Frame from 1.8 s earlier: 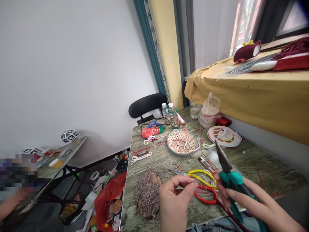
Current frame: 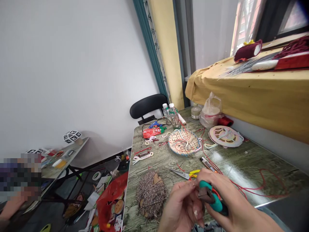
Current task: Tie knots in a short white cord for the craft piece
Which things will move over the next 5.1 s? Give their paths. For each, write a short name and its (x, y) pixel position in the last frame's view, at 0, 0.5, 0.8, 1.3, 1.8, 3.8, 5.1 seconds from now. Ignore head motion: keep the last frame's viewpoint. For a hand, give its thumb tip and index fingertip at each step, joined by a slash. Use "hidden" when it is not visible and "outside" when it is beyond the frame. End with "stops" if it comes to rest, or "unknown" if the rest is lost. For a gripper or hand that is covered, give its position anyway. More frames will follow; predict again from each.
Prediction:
green-handled pliers: (212, 198) (218, 174) (213, 177) (217, 173) (233, 207) (237, 192) (215, 179)
small red cord piece: (196, 182) (200, 187) (201, 188) (196, 185) (195, 182) (194, 180) (200, 183)
left hand: (196, 180)/(202, 195) (200, 184)/(201, 196) (203, 185)/(203, 199) (196, 181)/(197, 195) (194, 181)/(195, 193) (194, 176)/(195, 193) (197, 177)/(212, 205)
right hand: (210, 199)/(200, 192) (205, 179)/(200, 170) (205, 181)/(198, 174) (207, 182)/(202, 176) (239, 211)/(221, 188) (225, 199)/(220, 177) (212, 183)/(201, 176)

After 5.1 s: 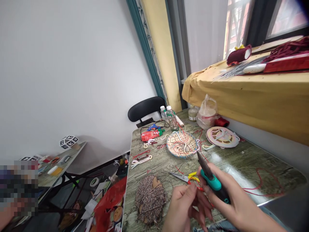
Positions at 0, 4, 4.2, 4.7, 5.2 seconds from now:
green-handled pliers: (211, 181) hidden hidden hidden (228, 164)
small red cord piece: (197, 186) (196, 199) (189, 186) (186, 182) (182, 173)
left hand: (194, 180)/(210, 207) (198, 194)/(206, 195) (190, 184)/(194, 183) (187, 178)/(185, 181) (182, 174)/(181, 173)

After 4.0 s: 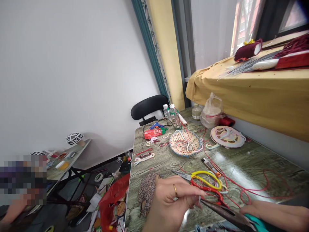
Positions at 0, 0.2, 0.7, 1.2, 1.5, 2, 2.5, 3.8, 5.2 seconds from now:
small red cord piece: (200, 198) (194, 185) (190, 181) (186, 172) (186, 168) (190, 171) (188, 173) (188, 179) (191, 182)
left hand: (202, 193)/(211, 194) (194, 183)/(199, 182) (192, 177)/(189, 180) (185, 172)/(185, 172) (185, 167)/(187, 168) (189, 170)/(187, 171) (188, 170)/(186, 171) (189, 173)/(191, 178) (191, 179)/(189, 185)

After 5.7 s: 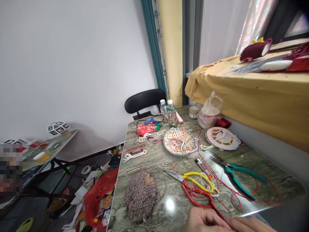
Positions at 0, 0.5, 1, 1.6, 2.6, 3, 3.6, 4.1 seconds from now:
speckled brown yarn ball: (141, 195) (141, 195) (141, 195) (141, 195) (159, 142) (162, 139) (136, 194) (131, 188)
left hand: outside/(229, 231) (213, 204)/(206, 208) (154, 175)/(154, 176) (120, 175)/(120, 175) (96, 179)/(95, 180) (103, 175)/(102, 177) (122, 172)/(118, 172) (137, 170)/(134, 169)

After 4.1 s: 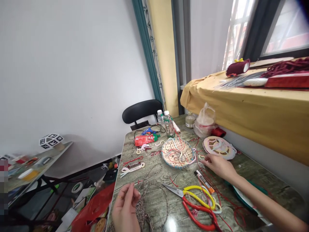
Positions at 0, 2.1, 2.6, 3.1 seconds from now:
left hand: (135, 187)/(131, 185) (178, 193)/(175, 200) unknown

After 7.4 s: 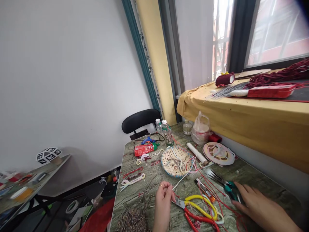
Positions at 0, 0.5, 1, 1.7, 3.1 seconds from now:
red and yellow scissors: (193, 208) (193, 208) (205, 199) (209, 188) (200, 190)
short white cord: (174, 188) (171, 192) (157, 189) (152, 186) (154, 189)
left hand: (173, 182)/(172, 189) (170, 185)/(169, 191) (158, 175)/(156, 178) (153, 168)/(151, 171) (151, 178)/(149, 182)

